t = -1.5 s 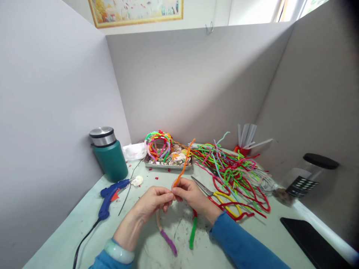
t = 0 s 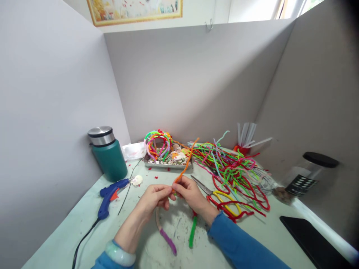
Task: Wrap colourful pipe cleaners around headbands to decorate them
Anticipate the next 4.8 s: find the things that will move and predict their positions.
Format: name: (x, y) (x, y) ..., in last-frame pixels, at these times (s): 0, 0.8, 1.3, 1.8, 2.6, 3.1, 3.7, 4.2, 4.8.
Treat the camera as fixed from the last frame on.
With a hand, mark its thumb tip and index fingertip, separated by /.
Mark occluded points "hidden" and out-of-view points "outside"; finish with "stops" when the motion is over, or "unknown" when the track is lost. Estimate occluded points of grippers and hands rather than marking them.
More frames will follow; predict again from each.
orange pipe cleaner: (187, 166) (185, 164) (189, 167) (184, 165) (184, 168) (182, 166) (181, 165) (189, 164) (198, 194)
left hand: (173, 187)/(176, 195) (174, 188)/(176, 189) (172, 185)/(171, 189) (173, 186)/(174, 192) (173, 186)/(172, 190) (173, 188)/(175, 192) (177, 191)/(177, 195) (176, 189)/(176, 196) (168, 183)/(168, 190)

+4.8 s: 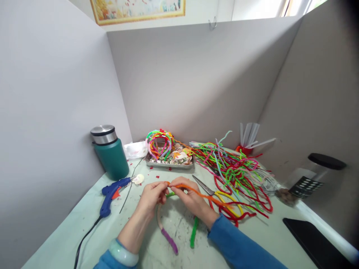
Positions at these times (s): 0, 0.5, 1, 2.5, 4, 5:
orange pipe cleaner: (200, 194) (199, 195) (196, 204) (191, 203) (198, 188) (189, 165)
left hand: (169, 183)/(170, 189) (169, 182)/(171, 182) (170, 181)/(170, 185) (169, 184)/(168, 190) (172, 181)/(172, 186) (176, 186)/(175, 195)

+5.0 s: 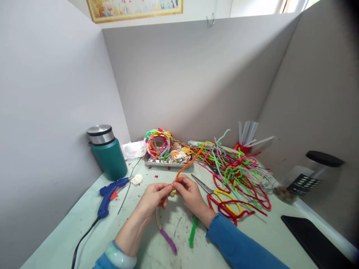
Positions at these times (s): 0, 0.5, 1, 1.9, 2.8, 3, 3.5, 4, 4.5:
orange pipe cleaner: (187, 164) (187, 163) (187, 164) (174, 167) (181, 164) (177, 164) (180, 169) (186, 169) (188, 170)
left hand: (175, 185)/(174, 194) (174, 186)/(176, 195) (175, 187)/(176, 194) (179, 195)/(177, 201) (178, 189)/(179, 194) (178, 192)/(177, 198) (178, 203)/(176, 208) (176, 192)/(175, 198) (174, 189)/(170, 198)
right hand: (175, 183)/(175, 186) (174, 184)/(175, 187) (173, 185)/(174, 189) (173, 189)/(173, 190) (175, 185)/(175, 184) (173, 186)/(174, 188) (175, 199)/(172, 196) (173, 189)/(172, 190) (174, 190)/(169, 189)

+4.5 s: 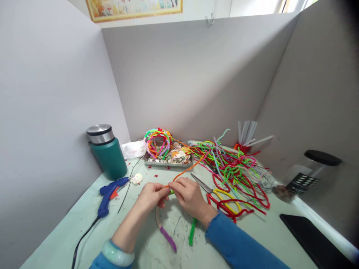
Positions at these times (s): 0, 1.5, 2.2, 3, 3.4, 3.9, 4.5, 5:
orange pipe cleaner: (187, 170) (167, 180) (168, 182) (168, 184) (169, 188) (169, 193) stops
left hand: (173, 188)/(170, 197) (170, 180)/(168, 185) (168, 181)/(168, 182) (170, 180)/(165, 188) (171, 186)/(168, 192) (171, 195)/(168, 202) (171, 190)/(169, 197) (173, 195)/(170, 201)
right hand: (174, 189)/(168, 188) (174, 187)/(167, 183) (173, 188)/(167, 183) (172, 189)/(169, 189) (173, 187)/(171, 190) (171, 193)/(171, 194) stops

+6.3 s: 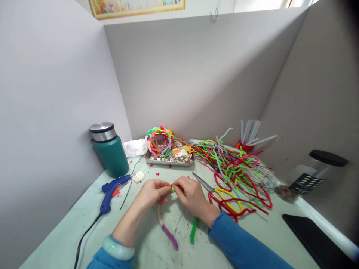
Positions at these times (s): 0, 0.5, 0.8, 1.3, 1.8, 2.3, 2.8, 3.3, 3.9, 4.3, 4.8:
orange pipe cleaner: (169, 185) (170, 187) (169, 182) (173, 204) (176, 204) (180, 205) (178, 205) (178, 204) (182, 202) (187, 209) (186, 210)
left hand: (175, 188)/(173, 190) (177, 188)/(170, 194) (174, 184)/(170, 188) (173, 181)/(169, 186) (173, 181)/(170, 185) (173, 182)/(173, 185) stops

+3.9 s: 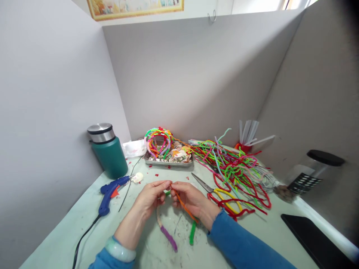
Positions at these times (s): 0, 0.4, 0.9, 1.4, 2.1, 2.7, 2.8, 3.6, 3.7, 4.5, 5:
orange pipe cleaner: (182, 203) (186, 210) (185, 211) (182, 194) (180, 177) (181, 178) (181, 178) (182, 175) (181, 176) (168, 186) (166, 182)
left hand: (171, 183)/(172, 184) (171, 181)/(174, 183) (172, 183)/(174, 186) (167, 178)/(167, 179) (173, 188)/(173, 194) (175, 190)/(176, 192) (176, 192)/(176, 194) (176, 191)/(175, 194) (176, 190)/(174, 192) (174, 189)/(172, 194) (172, 184)/(169, 188)

